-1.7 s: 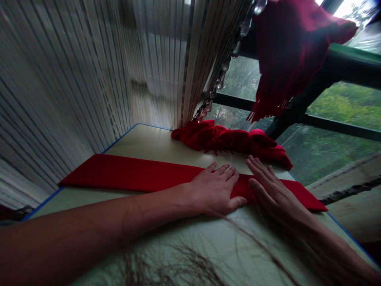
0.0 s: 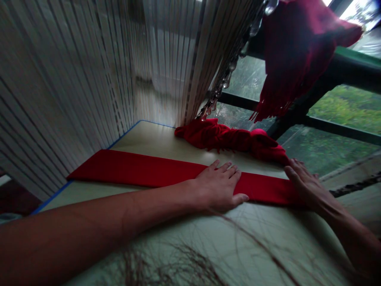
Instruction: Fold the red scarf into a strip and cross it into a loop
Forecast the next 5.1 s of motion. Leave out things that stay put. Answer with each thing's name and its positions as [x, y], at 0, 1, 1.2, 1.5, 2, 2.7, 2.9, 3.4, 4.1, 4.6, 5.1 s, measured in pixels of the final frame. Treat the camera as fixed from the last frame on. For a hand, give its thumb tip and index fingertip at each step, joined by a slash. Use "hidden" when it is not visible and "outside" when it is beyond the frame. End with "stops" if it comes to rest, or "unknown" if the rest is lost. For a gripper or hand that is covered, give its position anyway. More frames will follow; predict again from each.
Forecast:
right hand: [282, 170]/[284, 162] [287, 169]/[291, 164] [287, 169]/[291, 163] [288, 167]/[291, 162] [283, 168]/[286, 162] [270, 171]/[269, 155] [259, 176]/[255, 156] [250, 179]/[247, 157] [247, 180]/[243, 158] stops

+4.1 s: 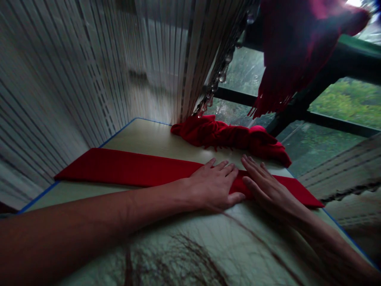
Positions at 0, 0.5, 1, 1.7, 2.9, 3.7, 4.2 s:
right hand: [245, 179]/[241, 157] [241, 180]/[239, 156] [244, 180]/[241, 156] [253, 177]/[247, 157] [291, 169]/[292, 162] [294, 164]/[301, 159] [289, 164]/[293, 153]

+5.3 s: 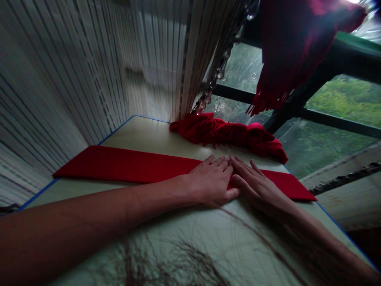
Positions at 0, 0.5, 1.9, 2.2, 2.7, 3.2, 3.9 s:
left hand: [244, 192]/[236, 165] [252, 204]/[235, 156] [260, 177]/[240, 147] [259, 178]/[240, 149] [239, 181]/[231, 159] [248, 193]/[232, 166] [236, 191]/[234, 167]
right hand: [236, 177]/[232, 153] [233, 180]/[231, 154] [227, 213]/[209, 187] [230, 213]/[210, 188] [238, 182]/[230, 160] [241, 179]/[233, 160] [247, 177]/[240, 159]

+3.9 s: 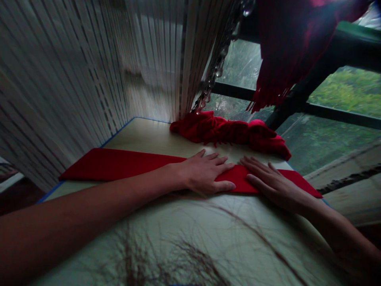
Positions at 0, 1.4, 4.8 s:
right hand: [249, 174]/[241, 157] [262, 168]/[253, 156] [282, 158]/[281, 151]

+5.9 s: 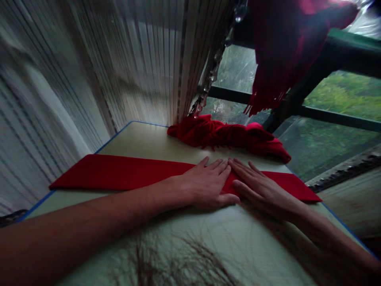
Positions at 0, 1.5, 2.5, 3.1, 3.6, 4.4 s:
right hand: [234, 183]/[228, 158] [242, 180]/[235, 158] [238, 186]/[232, 160] [239, 184]/[233, 158] [239, 184]/[233, 159] [236, 185]/[228, 160]

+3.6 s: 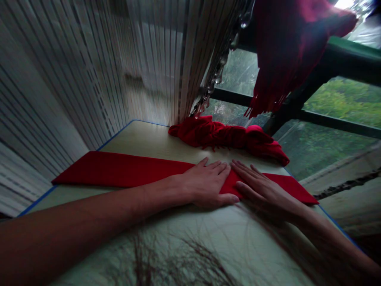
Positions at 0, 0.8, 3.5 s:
left hand: [243, 201]/[233, 170] [241, 193]/[243, 181] [212, 166]/[211, 152]
right hand: [239, 184]/[233, 160] [236, 186]/[228, 161] [233, 167]/[228, 153]

